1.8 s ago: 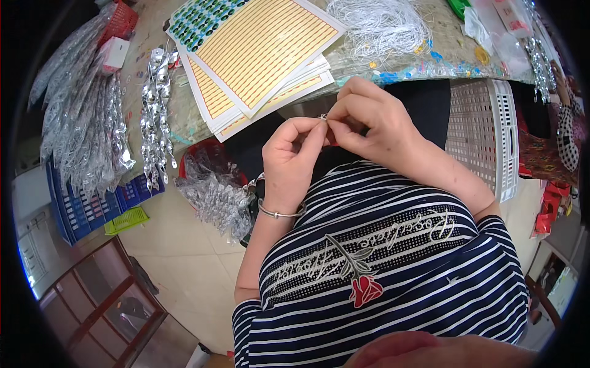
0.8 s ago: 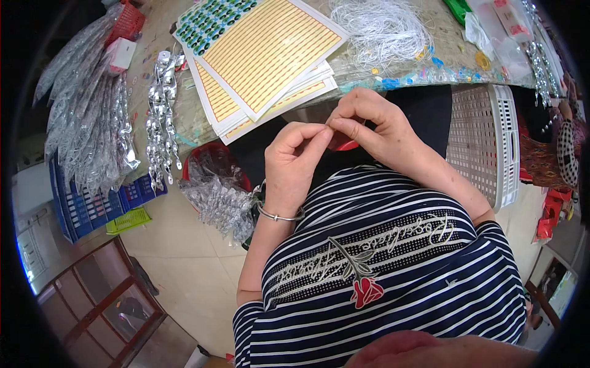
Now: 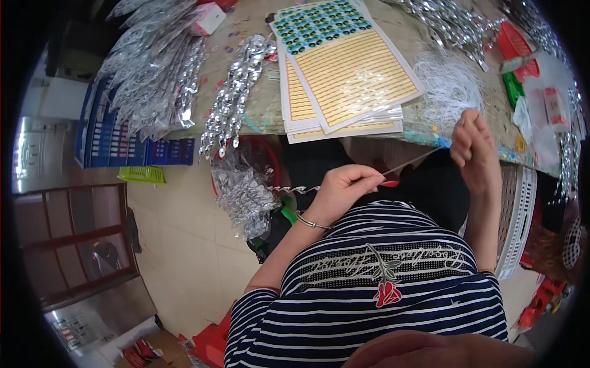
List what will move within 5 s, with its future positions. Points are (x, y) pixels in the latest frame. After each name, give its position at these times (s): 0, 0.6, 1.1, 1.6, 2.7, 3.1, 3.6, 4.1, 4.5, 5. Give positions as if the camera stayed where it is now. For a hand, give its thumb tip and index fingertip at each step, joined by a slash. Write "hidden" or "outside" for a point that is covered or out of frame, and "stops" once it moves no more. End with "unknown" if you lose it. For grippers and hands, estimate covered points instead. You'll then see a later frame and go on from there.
twisted silver foil strip: (302, 190) (311, 158) (217, 71) hidden hidden hidden hidden hidden hidden hidden
twisted silver foil strip: hidden hidden (439, 30) (429, 26) (428, 96) (418, 158) (403, 163) (402, 165) (395, 155) (397, 122)
white string: hidden hidden hidden hidden hidden hidden (442, 113) (486, 105) (484, 106) (437, 136)
left hand: (376, 183)/(380, 179) (301, 174)/(302, 171) (213, 93)/(210, 82) (221, 96)/(213, 79) (383, 130)/(375, 97) (391, 167)/(390, 163) (380, 176)/(382, 170) (377, 180)/(382, 169) (375, 169)/(375, 165) (380, 135)/(381, 118)
right hand: (466, 117)/(464, 122) (430, 121)/(423, 124) (428, 128)/(421, 126) (435, 53)/(438, 43) (460, 122)/(448, 121) (443, 137)/(433, 139) (441, 115)/(445, 111) (491, 109)/(487, 105) (499, 106)/(490, 100) (451, 118)/(443, 119)

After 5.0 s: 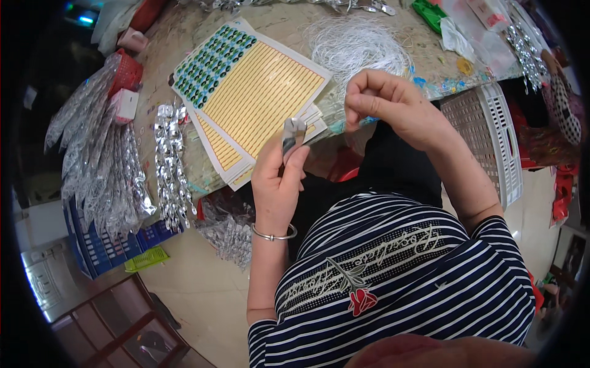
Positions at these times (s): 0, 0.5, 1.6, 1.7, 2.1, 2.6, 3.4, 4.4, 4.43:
twisted silver foil strip: (291, 140) (305, 159) (298, 171) (298, 170) (295, 158) (299, 157) (304, 160) hidden hidden
white string: (348, 124) (329, 159) (318, 178) (322, 174) (325, 147) (319, 146) (316, 148) (328, 167) (327, 167)
left hand: (299, 149)/(295, 131) (315, 168)/(317, 165) (312, 175)/(314, 171) (313, 176)/(315, 173) (296, 171)/(300, 154) (303, 171)/(297, 146) (310, 174)/(305, 151) (324, 182)/(325, 160) (324, 180)/(325, 160)
right hand: (354, 98)/(348, 102) (338, 157)/(342, 161) (325, 179)/(319, 172) (328, 178)/(324, 174) (341, 146)/(336, 148) (332, 150)/(333, 151) (325, 153)/(331, 153) (325, 149)/(326, 155) (323, 151)/(324, 156)

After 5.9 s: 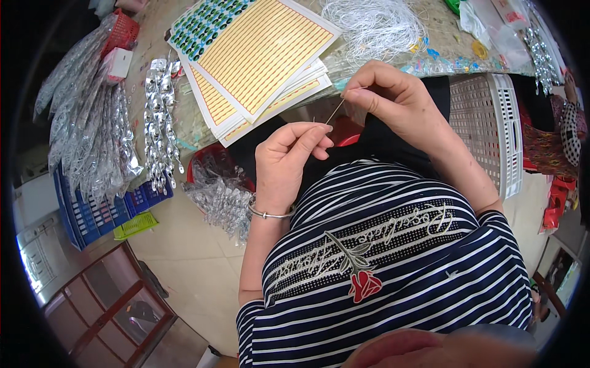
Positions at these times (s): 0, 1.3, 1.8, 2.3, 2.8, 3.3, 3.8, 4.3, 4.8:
white string: (335, 111) (321, 126) (323, 111) (328, 123) (333, 121) (320, 117) (315, 114) (320, 120) (314, 119)
right hand: (352, 93)/(352, 97) (330, 122)/(331, 121) (338, 100)/(331, 106) (335, 117)/(331, 114) (351, 109)/(356, 108) (334, 125)/(334, 119) (332, 131)/(329, 123) (324, 114)/(326, 121) (334, 107)/(328, 105)

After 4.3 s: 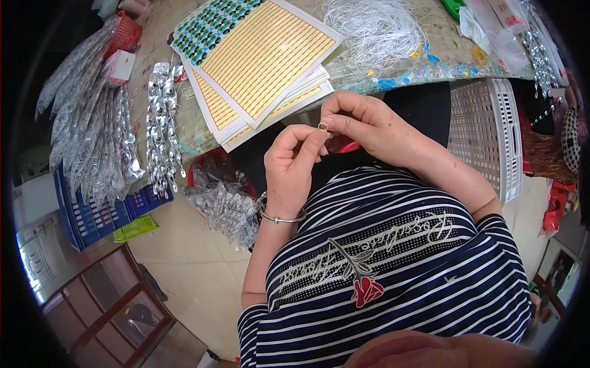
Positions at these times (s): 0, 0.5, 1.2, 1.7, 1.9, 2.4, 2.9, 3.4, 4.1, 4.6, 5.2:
twisted silver foil strip: (261, 200) (259, 202) (263, 192) (259, 197) (259, 198) (259, 198) (253, 203) (251, 203) (277, 162) (140, 143) hidden
white string: (323, 126) (316, 125) (320, 124) (319, 125) (320, 125) (323, 127) (328, 128) (352, 114) hidden hidden hidden
left hand: (321, 135)/(324, 137) (316, 134)/(319, 132) (320, 135)/(321, 131) (315, 135)/(320, 132) (316, 134)/(321, 131) (321, 137)/(324, 133) (326, 136)/(330, 132) (328, 147)/(333, 144) (270, 184)/(270, 181) (154, 135)/(150, 128) (175, 135)/(164, 122)
right hand: (327, 120)/(328, 127) (336, 113)/(331, 111) (334, 130)/(335, 124) (330, 125)/(329, 126) (331, 128)/(329, 126) (331, 121)/(331, 127) (333, 124)/(334, 126) (376, 65)/(382, 71) (365, 63)/(362, 68) (363, 87)/(358, 89) outside

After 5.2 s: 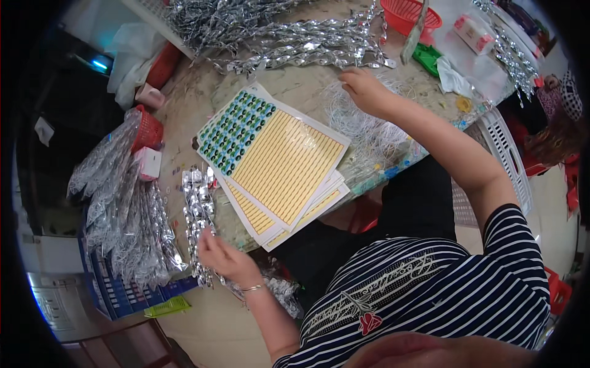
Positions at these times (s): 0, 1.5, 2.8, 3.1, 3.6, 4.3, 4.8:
twisted silver foil strip: hidden (343, 217) (346, 232) (341, 233) (339, 235) (333, 220) (329, 222)
white string: hidden hidden (379, 109) (389, 120) (402, 136) (366, 189) (345, 215)
left hand: (220, 239)/(209, 228) (337, 225)/(326, 196) (345, 242)/(347, 229) (343, 242)/(344, 232) (343, 245)/(344, 238) (349, 227)/(343, 211) (344, 227)/(340, 226)
right hand: (345, 87)/(342, 80) (347, 197)/(351, 196) (381, 109)/(382, 108) (401, 115)/(391, 121) (407, 124)/(406, 135) (379, 167)/(356, 175) (355, 213)/(342, 211)

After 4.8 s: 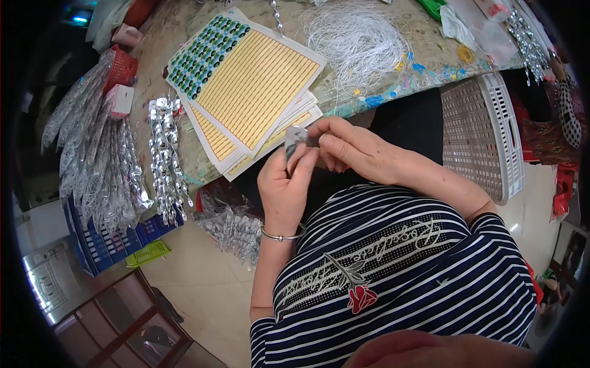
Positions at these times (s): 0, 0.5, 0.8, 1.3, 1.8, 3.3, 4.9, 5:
twisted silver foil strip: (294, 147) (294, 135) (293, 136) (294, 137) (295, 136) (307, 145) (298, 181) (298, 173)
white string: (313, 140) (311, 143) (311, 129) (307, 131) hidden (310, 134) (340, 137) (327, 139)
left hand: (311, 154)/(308, 153) (297, 154)/(294, 132) (299, 155)/(288, 130) (301, 157)/(288, 129) (302, 158)/(289, 132) (314, 166)/(302, 133) (293, 178)/(294, 174) (295, 171)/(297, 166)
right hand: (325, 136)/(312, 136) (329, 145)/(329, 144) (324, 135)/(328, 134) (324, 140)/(328, 140) unknown

